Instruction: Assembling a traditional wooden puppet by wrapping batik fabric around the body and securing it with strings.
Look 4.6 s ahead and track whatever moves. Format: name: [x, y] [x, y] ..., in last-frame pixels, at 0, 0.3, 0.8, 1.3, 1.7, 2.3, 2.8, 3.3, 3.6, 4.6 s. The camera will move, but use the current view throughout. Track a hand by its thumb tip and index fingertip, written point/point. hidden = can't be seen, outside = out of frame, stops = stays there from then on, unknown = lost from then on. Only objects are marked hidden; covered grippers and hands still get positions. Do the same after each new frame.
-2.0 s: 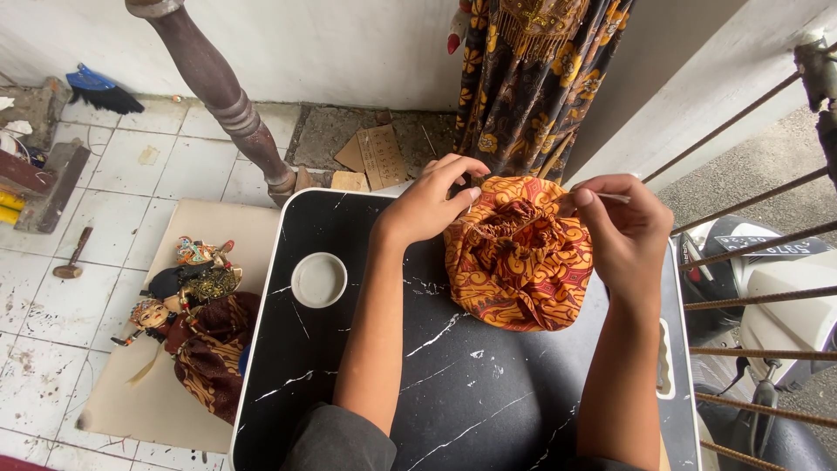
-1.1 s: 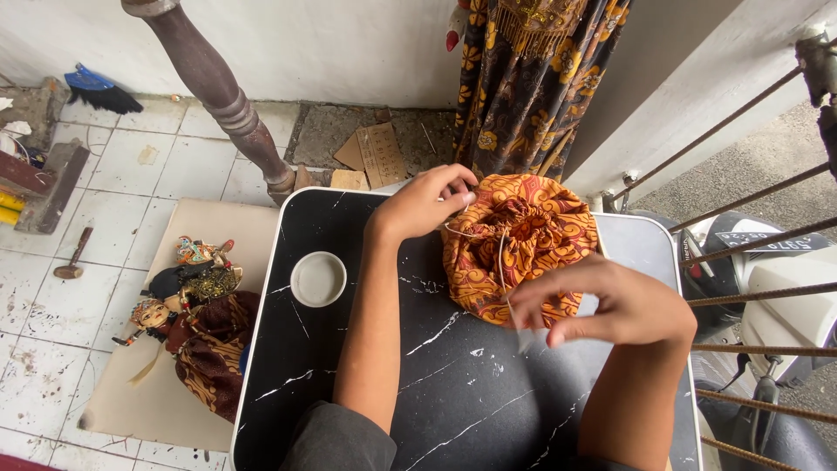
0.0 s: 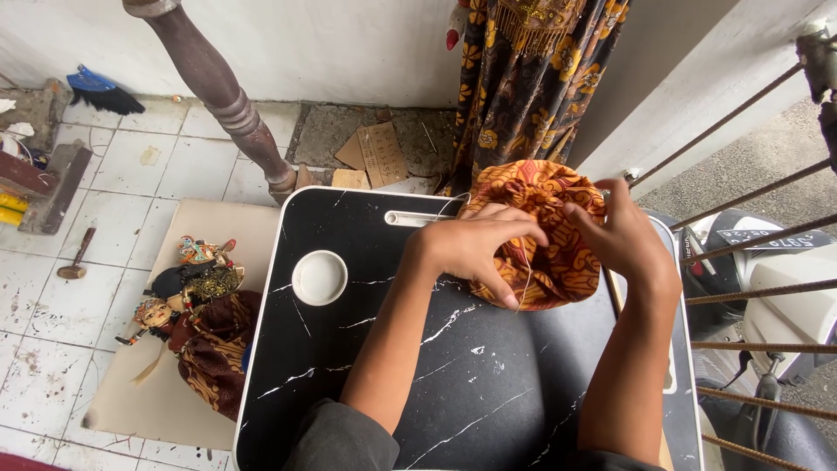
orange batik drawstring skirt: [539, 233] [532, 238] [552, 221] [506, 237] [530, 269] [517, 279] stops
left hand: [515, 313]/[545, 245] [500, 305]/[530, 242] [518, 244]/[533, 225] [472, 162]/[490, 170] [508, 239]/[513, 170] [496, 228]/[499, 193] [487, 279]/[512, 233] [517, 183]/[526, 165] [531, 168]/[529, 149] outside
right hand: [565, 209]/[594, 189] [572, 231]/[580, 203] [596, 187]/[598, 156] [534, 244]/[546, 187] [527, 215]/[522, 189] [531, 244]/[524, 234] [515, 301]/[504, 259] [557, 235]/[558, 216] [586, 210]/[588, 202] outside

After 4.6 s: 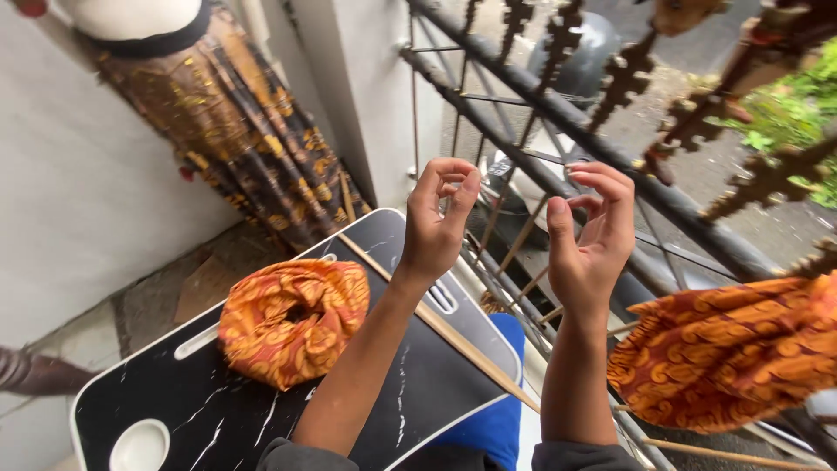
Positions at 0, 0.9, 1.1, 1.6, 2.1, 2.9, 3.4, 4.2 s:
red-brown wooden puppet torso with arms: hidden outside outside outside [621, 151] [223, 254] [259, 264] [246, 248]
left hand: [475, 177]/[474, 173] outside outside outside [555, 179]/[565, 162] [184, 279]/[222, 258] [221, 263]/[234, 252] [248, 299]/[237, 299]
right hand: [554, 194]/[577, 175] [825, 79]/outside outside outside [576, 217]/[656, 151] [242, 280]/[234, 195] [278, 265]/[285, 237] [265, 243]/[267, 222]

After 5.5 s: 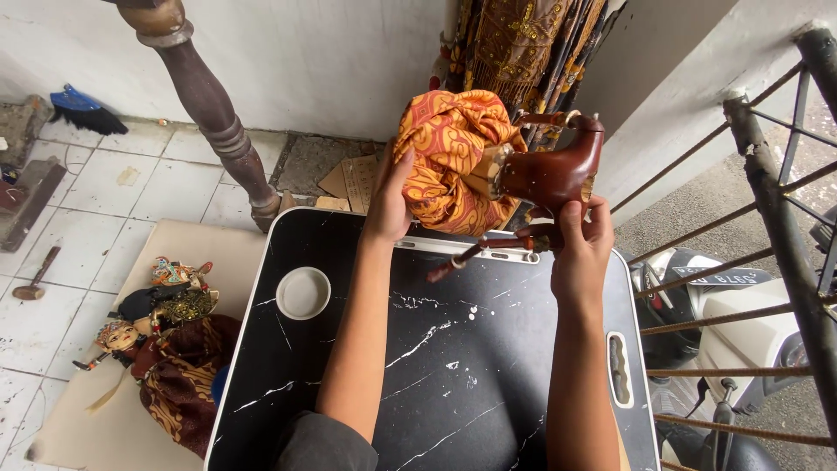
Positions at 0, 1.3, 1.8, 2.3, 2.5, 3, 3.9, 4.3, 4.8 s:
orange batik drawstring skirt: [451, 160] [440, 178] [435, 171] [433, 196] [458, 215] [469, 228] [484, 246] stops
red-brown wooden puppet torso with arms: [547, 173] [521, 176] [496, 186] [437, 210] [464, 222] [480, 226] [482, 227] [484, 229] [480, 236]
left hand: [410, 149]/[427, 128] [422, 157]/[427, 136] [446, 166]/[435, 128] [438, 229]/[463, 191] [460, 247]/[486, 214] [476, 262]/[502, 214] [472, 261]/[498, 195] [477, 259]/[498, 216] [468, 259]/[495, 216]
right hand: [570, 201]/[563, 197] [547, 203]/[539, 197] [508, 214]/[491, 201] [482, 282]/[474, 279] [517, 291]/[503, 296] [506, 256]/[503, 228] [500, 254]/[511, 230] [509, 270]/[500, 269] [496, 258]/[508, 216]

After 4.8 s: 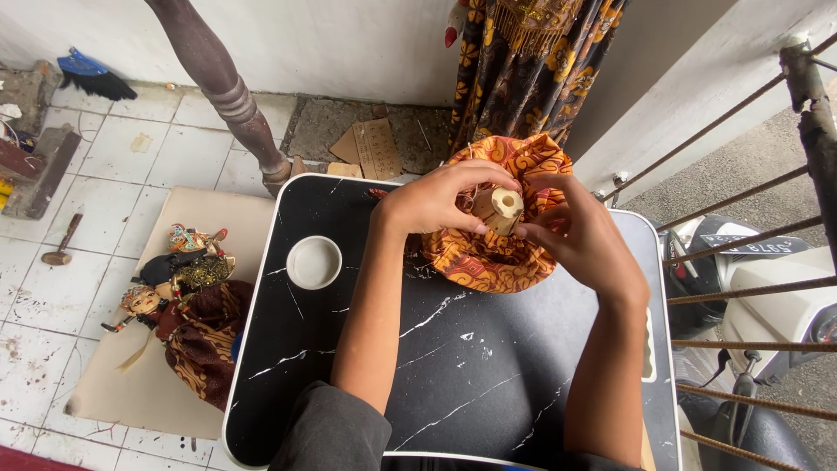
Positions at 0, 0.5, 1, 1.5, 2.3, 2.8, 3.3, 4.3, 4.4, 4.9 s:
orange batik drawstring skirt: [498, 220] [499, 230] [494, 235] [497, 238] [492, 238] [498, 238] [497, 247] [502, 241] stops
red-brown wooden puppet torso with arms: [500, 208] [503, 207] [493, 212] [497, 212] [509, 217] [513, 218] [501, 233] [522, 222] [524, 223] [517, 221]
left hand: [486, 233]/[518, 186] [479, 206]/[485, 162] [486, 178]/[502, 171] [466, 196]/[494, 183] [487, 190]/[497, 189] [479, 214]/[495, 195] [487, 187]/[493, 190] [478, 190]/[480, 205] [471, 191]/[470, 207] [456, 168]/[459, 159]
right hand: [517, 233]/[532, 186] [493, 233]/[520, 192] [495, 243]/[511, 198] [523, 227]/[515, 192] [524, 180]/[520, 166] [527, 185]/[519, 171] [516, 199]/[504, 193] [538, 208]/[542, 212] [554, 207]/[555, 210] [557, 188]/[547, 159]

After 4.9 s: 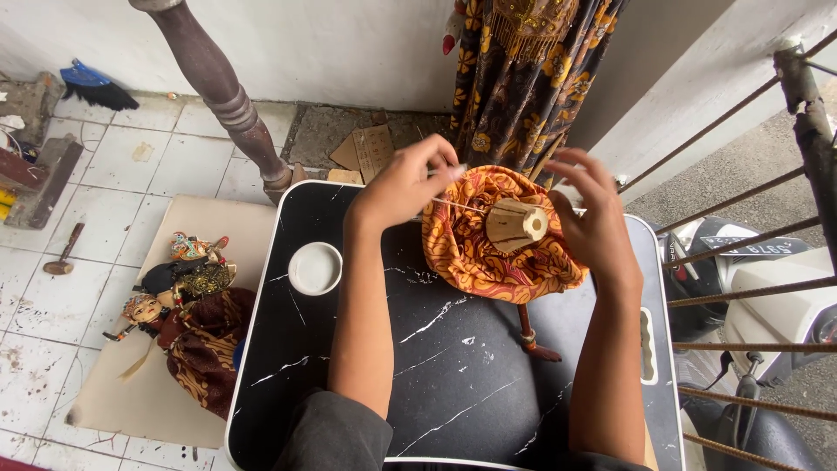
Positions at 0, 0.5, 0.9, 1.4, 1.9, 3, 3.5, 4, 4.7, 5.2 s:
orange batik drawstring skirt: [500, 238] [499, 243] [485, 235] [483, 238] [482, 228] [483, 242] [487, 235] [490, 236] stops
red-brown wooden puppet torso with arms: [515, 224] [509, 221] [490, 210] [485, 213] [493, 211] [520, 243] stops
left hand: [454, 171]/[457, 163] [483, 194]/[475, 208] [491, 149]/[489, 167] [469, 134]/[466, 157] [462, 136]/[458, 159] [541, 164]/[537, 175] [521, 197]/[534, 198] [531, 202]/[545, 185] [516, 175]/[516, 193] [495, 195]/[488, 207]
right hand: [554, 191]/[544, 162] [531, 198]/[521, 193] [521, 202]/[530, 226] [511, 196]/[529, 225] [529, 197]/[543, 223] [506, 192]/[505, 208] [547, 185]/[540, 210] [547, 193]/[542, 213] [544, 194]/[541, 218] [538, 219]/[550, 235]

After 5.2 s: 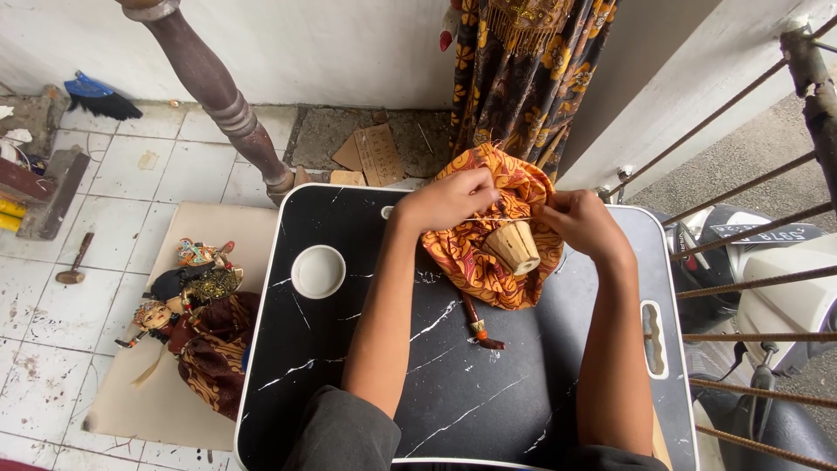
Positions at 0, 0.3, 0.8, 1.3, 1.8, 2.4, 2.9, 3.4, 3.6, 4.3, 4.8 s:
left hand: [493, 192]/[487, 205] [493, 208]/[490, 196] [494, 217]/[494, 217] [532, 175]/[529, 194] [538, 184]/[527, 205] [523, 198]/[513, 216] [524, 194]/[523, 201] [517, 181]/[524, 187] [513, 183]/[521, 182] [515, 199]/[527, 189] [523, 206]/[516, 189]
right hand: [538, 215]/[551, 230] [541, 187]/[543, 185] [530, 226]/[531, 223] [535, 193]/[538, 216] [530, 189]/[523, 206] [517, 192]/[518, 211] [551, 176]/[540, 186] [530, 188]/[523, 179] [525, 189]/[520, 175] [528, 190]/[528, 178] [523, 186]/[520, 179]

